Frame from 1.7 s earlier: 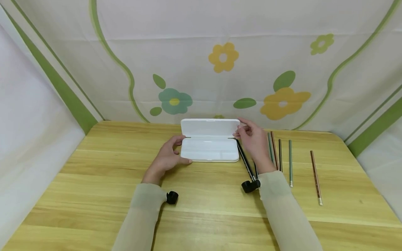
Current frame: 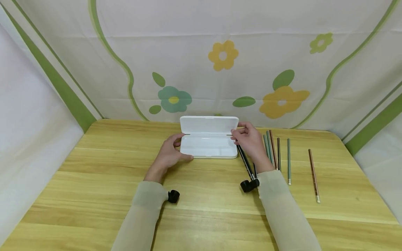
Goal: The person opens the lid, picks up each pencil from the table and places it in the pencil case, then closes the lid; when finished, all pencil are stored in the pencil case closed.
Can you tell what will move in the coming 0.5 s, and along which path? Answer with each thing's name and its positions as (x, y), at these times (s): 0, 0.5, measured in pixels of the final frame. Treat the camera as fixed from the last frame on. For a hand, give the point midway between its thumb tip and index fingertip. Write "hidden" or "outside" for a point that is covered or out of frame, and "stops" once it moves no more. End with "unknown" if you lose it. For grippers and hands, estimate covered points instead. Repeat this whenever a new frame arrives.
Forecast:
right hand: (235, 127) (251, 128)

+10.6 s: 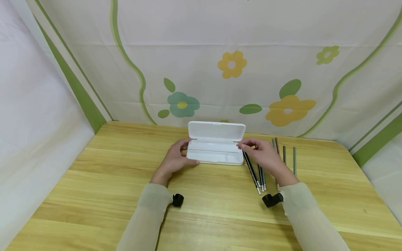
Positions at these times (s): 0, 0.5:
right hand: (240, 146) (259, 151)

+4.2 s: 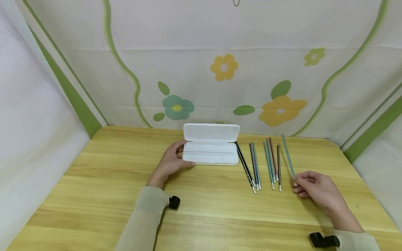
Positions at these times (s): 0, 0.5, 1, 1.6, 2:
teal pencil: (289, 160) (288, 152) (286, 150) (277, 150) (259, 149)
right hand: (297, 180) (297, 174) (297, 172) (292, 172) (279, 164)

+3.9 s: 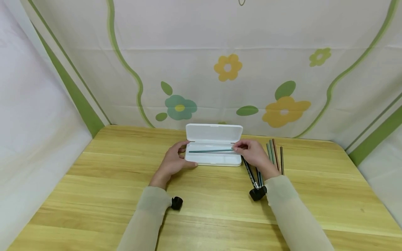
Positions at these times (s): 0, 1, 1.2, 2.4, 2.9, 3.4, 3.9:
right hand: (234, 149) (231, 151) (231, 152) (237, 147) (247, 148) (261, 160) (280, 176)

